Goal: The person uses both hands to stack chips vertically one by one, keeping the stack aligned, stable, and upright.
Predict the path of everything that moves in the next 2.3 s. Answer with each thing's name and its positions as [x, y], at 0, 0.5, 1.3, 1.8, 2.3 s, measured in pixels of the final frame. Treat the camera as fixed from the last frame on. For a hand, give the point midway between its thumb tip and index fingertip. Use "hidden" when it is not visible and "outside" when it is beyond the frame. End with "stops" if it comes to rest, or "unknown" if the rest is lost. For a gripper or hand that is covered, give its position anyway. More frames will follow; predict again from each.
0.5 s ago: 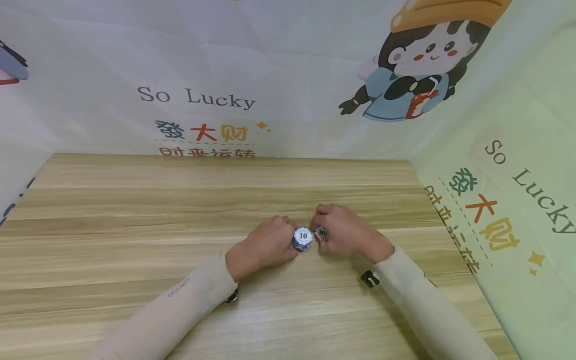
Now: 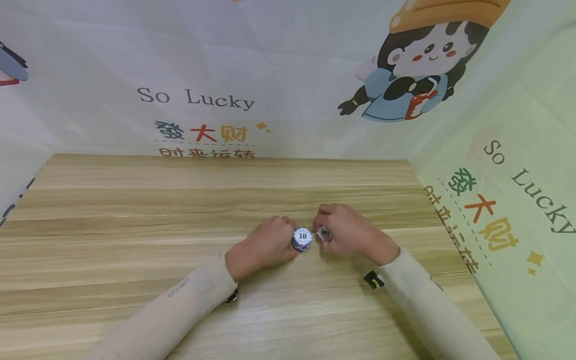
black and white poker chip: [323, 234] [322, 231] [306, 233] stops
right hand: [314, 232] [313, 231] [295, 231] stops

